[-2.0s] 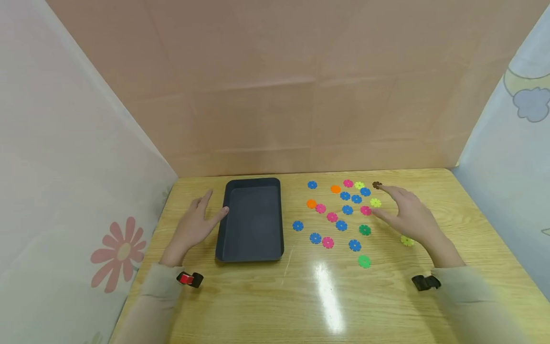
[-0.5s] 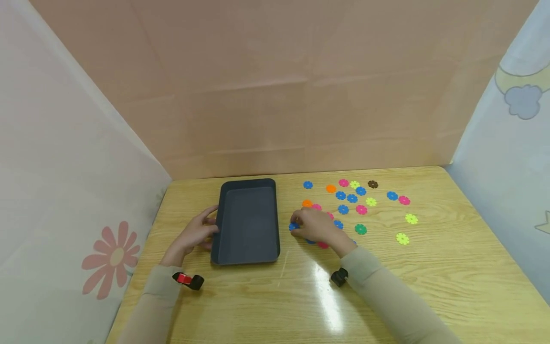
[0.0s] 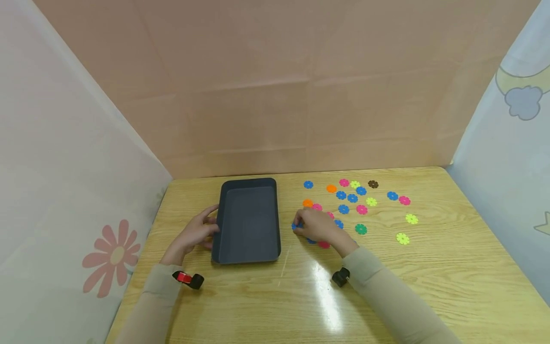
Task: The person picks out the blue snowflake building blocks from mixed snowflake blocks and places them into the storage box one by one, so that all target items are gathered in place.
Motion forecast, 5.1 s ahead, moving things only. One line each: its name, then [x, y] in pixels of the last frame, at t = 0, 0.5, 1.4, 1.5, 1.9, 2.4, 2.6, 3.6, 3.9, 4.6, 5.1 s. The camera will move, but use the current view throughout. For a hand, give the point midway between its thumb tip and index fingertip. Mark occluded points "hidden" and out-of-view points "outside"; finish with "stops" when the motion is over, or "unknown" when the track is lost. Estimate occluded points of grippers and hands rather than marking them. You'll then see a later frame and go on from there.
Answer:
dark gray storage tray: [247, 221] [251, 220] [261, 218] stops
blue snowflake block: [295, 226] [300, 219] [268, 231] [264, 234] [251, 244] stops
left hand: [221, 218] [223, 218] [234, 216] stops
right hand: [299, 232] [305, 222] [274, 233] [269, 236] [255, 245] [252, 247] [254, 246] [279, 230] [291, 226] [312, 238] [316, 242]

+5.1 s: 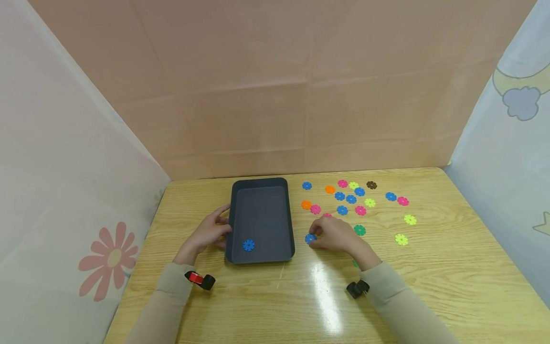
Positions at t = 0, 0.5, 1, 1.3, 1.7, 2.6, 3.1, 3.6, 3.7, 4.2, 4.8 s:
blue snowflake block: [310, 238] [310, 238] [308, 236] [306, 230] [300, 220] [258, 223] [249, 229] stops
right hand: [315, 244] [315, 242] [315, 236] [314, 231] [306, 222] [264, 224] [254, 230] [255, 232] [255, 232] [260, 228] [281, 203]

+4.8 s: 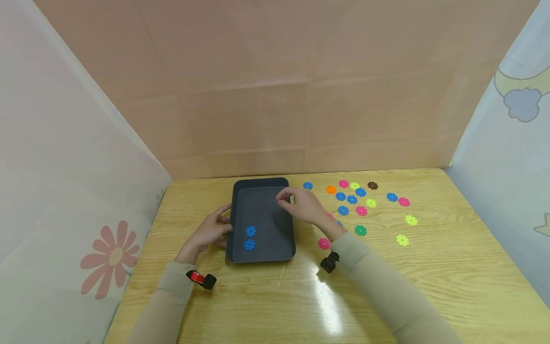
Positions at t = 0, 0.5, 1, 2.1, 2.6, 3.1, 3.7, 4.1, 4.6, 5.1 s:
blue snowflake block: [308, 185] [308, 185] [308, 184] [310, 185] [303, 189] [283, 194] [258, 210] [253, 215] stops
right hand: [282, 203] [301, 182] [310, 183] [312, 186] [308, 186] [288, 191] [263, 207] [258, 212] [259, 211] [284, 206]

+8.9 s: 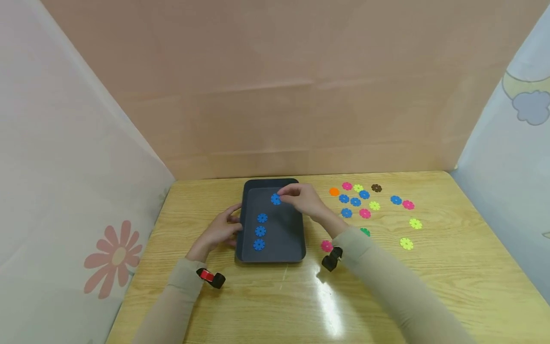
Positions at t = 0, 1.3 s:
blue snowflake block: [276, 199] [264, 206]
right hand: [283, 197] [270, 201]

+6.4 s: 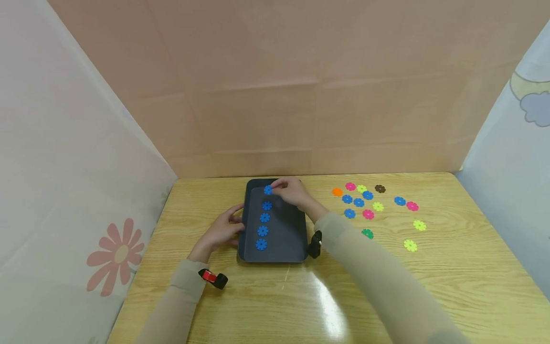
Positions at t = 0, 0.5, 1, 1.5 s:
right hand: [275, 190] [274, 193] [274, 193] [288, 191]

